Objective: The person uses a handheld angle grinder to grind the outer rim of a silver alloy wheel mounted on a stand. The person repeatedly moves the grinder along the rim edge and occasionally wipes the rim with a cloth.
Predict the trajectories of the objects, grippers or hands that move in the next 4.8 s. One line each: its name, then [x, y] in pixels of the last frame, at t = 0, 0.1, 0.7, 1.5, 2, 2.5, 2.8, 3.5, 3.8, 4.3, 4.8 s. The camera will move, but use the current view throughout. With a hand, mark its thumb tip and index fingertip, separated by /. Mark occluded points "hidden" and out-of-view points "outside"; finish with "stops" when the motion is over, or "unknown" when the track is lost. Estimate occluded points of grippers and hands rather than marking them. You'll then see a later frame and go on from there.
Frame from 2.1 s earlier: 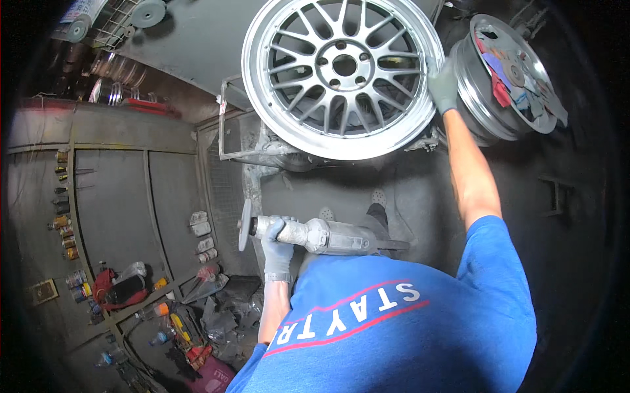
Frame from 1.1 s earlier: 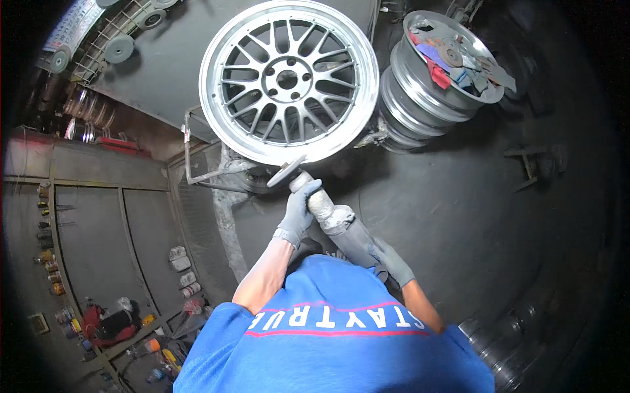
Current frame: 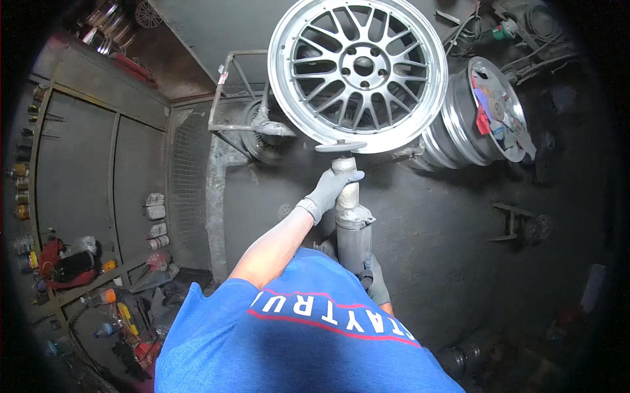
grey handheld grinder: [352, 218] [344, 213] [389, 219] [370, 206] [375, 198] [398, 211] [363, 199] [391, 217] [385, 222] [330, 209] [315, 195]
left hand: [361, 174]/[355, 171] [351, 169]/[345, 166] [394, 177]/[386, 173] [361, 162]/[356, 160] [365, 154]/[357, 152] [394, 169]/[388, 166] [353, 156]/[347, 154] [393, 175]/[386, 173] [393, 179]/[387, 176] [338, 164]/[333, 160] [298, 153]/[300, 153]
right hand: [369, 253]/[359, 250] [363, 247]/[350, 246] [407, 249]/[394, 248] [398, 233]/[390, 232] [408, 226]/[396, 226] [423, 239]/[413, 239] [393, 227]/[384, 227] [410, 248]/[399, 247] [403, 254]/[386, 251] [348, 246]/[336, 243] [346, 228]/[345, 219]

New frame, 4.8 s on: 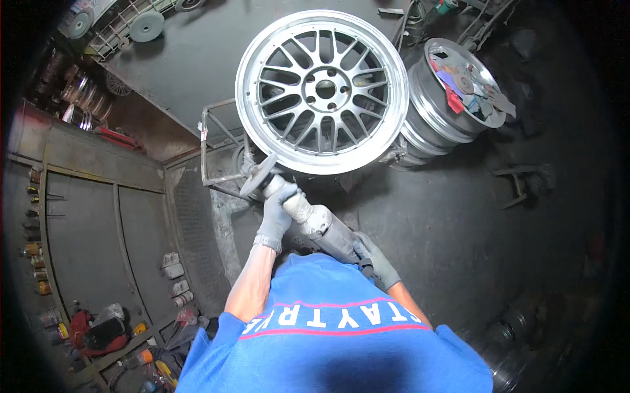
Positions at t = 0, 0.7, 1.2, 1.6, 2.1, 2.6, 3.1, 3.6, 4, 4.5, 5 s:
grey handheld grinder: [316, 221] [325, 239] [310, 245] [320, 235] [393, 220] [399, 217] [354, 232] [366, 228] [416, 207] [382, 226] [345, 216]
left hand: [289, 187]/[292, 187] [284, 231]/[284, 228] [277, 230]/[275, 227] [295, 207]/[297, 204] [380, 183]/[376, 183] [392, 181]/[387, 178] [350, 193]/[344, 189] [360, 192]/[352, 187] [405, 172]/[399, 169] [370, 189]/[366, 186] [327, 178]/[322, 175]
right hand: [354, 243]/[352, 235] [381, 65]/[390, 68] [384, 134]/[386, 136] [356, 260]/[355, 244] [419, 243]/[411, 239] [425, 243]/[419, 239] [380, 262]/[370, 261] [395, 253]/[383, 255] [442, 231]/[435, 227] [411, 250]/[404, 247] [381, 237]/[375, 237]

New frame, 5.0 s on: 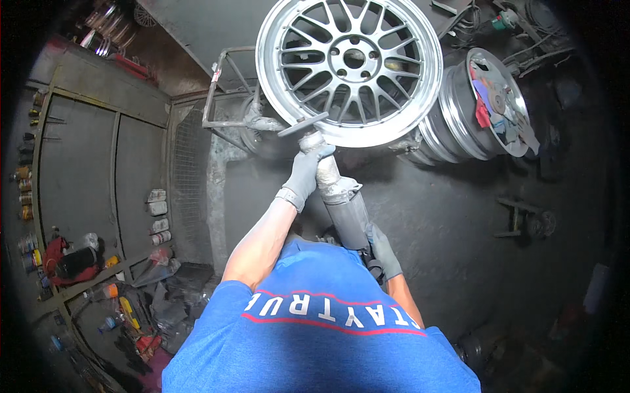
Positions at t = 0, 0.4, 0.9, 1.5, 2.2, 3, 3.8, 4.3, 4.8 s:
grey handheld grinder: [340, 193] [399, 206] [372, 201] [364, 206] [341, 217] [307, 195] [306, 216] [290, 213] [344, 210]
left hand: [332, 148]/[327, 145] [392, 165]/[387, 162] [361, 161]/[356, 158] [358, 165]/[355, 163] [349, 175]/[346, 169] [281, 159]/[283, 156] [266, 200]/[264, 193] [262, 185]/[262, 178] [336, 167]/[336, 166]
right hand: [369, 225]/[364, 223] [423, 236]/[416, 231] [401, 230]/[394, 227] [389, 237]/[385, 231] [355, 256]/[347, 249] [349, 218]/[348, 211] [420, 57]/[428, 63] [356, 184]/[361, 183] [365, 245]/[360, 235]

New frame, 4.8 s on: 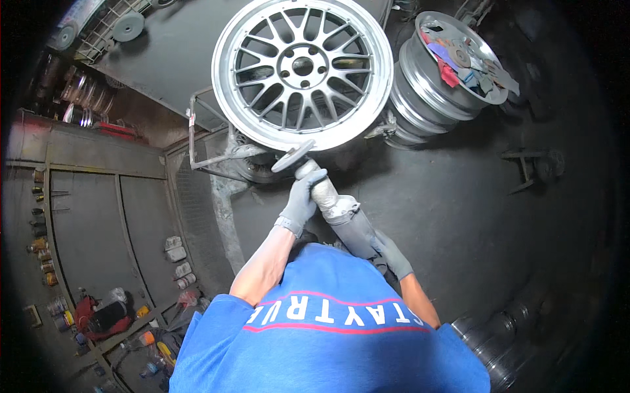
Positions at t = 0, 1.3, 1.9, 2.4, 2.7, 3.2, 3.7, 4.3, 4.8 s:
grey handheld grinder: [341, 210] [324, 206] [374, 205] [394, 194] [355, 196] [367, 189] [381, 191] [358, 198] [375, 210]
left hand: [320, 172]/[320, 172] [313, 164]/[309, 160] [360, 165]/[355, 162] [375, 155]/[372, 155] [332, 158]/[328, 156] [344, 150]/[338, 149] [361, 151]/[354, 149] [336, 162]/[333, 161] [366, 167]/[363, 163]
right hand: [370, 239]/[365, 231] [354, 234]/[342, 237] [405, 230]/[394, 233] [428, 219]/[421, 218] [394, 215]/[385, 219] [406, 206]/[399, 209] [415, 210]/[404, 215] [393, 217]/[390, 215] [400, 239]/[390, 239]

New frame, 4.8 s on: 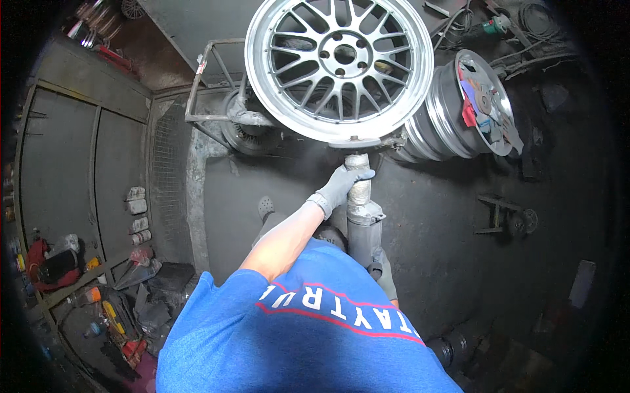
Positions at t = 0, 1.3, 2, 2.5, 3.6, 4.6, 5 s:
grey handheld grinder: [364, 214] [303, 193] [291, 204] [302, 204] [363, 212] [355, 213] [398, 204]
left hand: [371, 172]/[366, 166] [270, 167]/[268, 163] [258, 184]/[256, 177] [286, 170]/[287, 166] [369, 171]/[364, 167] [361, 171]/[355, 166] [395, 164]/[391, 162]
right hand: [379, 249]/[367, 245] [408, 114]/[411, 116] [407, 93]/[414, 97] [328, 227]/[325, 220] [379, 245]/[370, 241] [374, 242]/[360, 241] [418, 232]/[409, 229]

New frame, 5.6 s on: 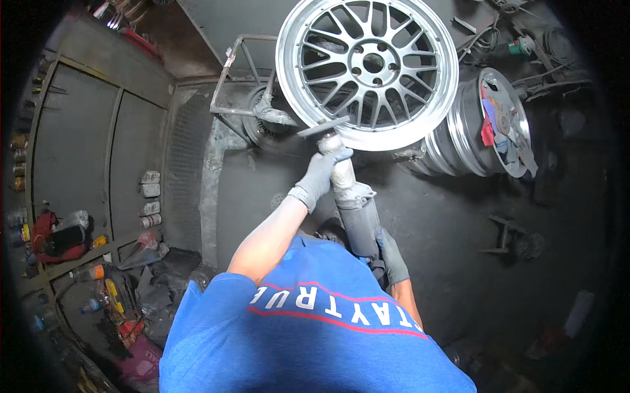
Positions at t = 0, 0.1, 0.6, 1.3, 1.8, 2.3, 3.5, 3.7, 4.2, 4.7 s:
grey handheld grinder: [352, 196] [347, 190] [392, 212] [346, 188] [380, 219] [343, 222] [308, 192] [313, 200] [297, 206] [295, 203]
left hand: [349, 152]/[346, 150] [343, 146]/[341, 143] [393, 168]/[387, 165] [341, 141]/[338, 138] [387, 179]/[382, 174] [365, 184]/[362, 177] [282, 161]/[279, 155] [279, 174]/[279, 169] [262, 183]/[260, 178] [276, 167]/[278, 165]
right hand: [379, 230]/[370, 227] [376, 224]/[365, 222] [411, 242]/[398, 241] [372, 219]/[357, 219] [395, 250]/[386, 246] [350, 259]/[336, 255] [391, 167]/[389, 168] [447, 87]/[456, 92] [436, 86]/[443, 93] [320, 235]/[325, 221]

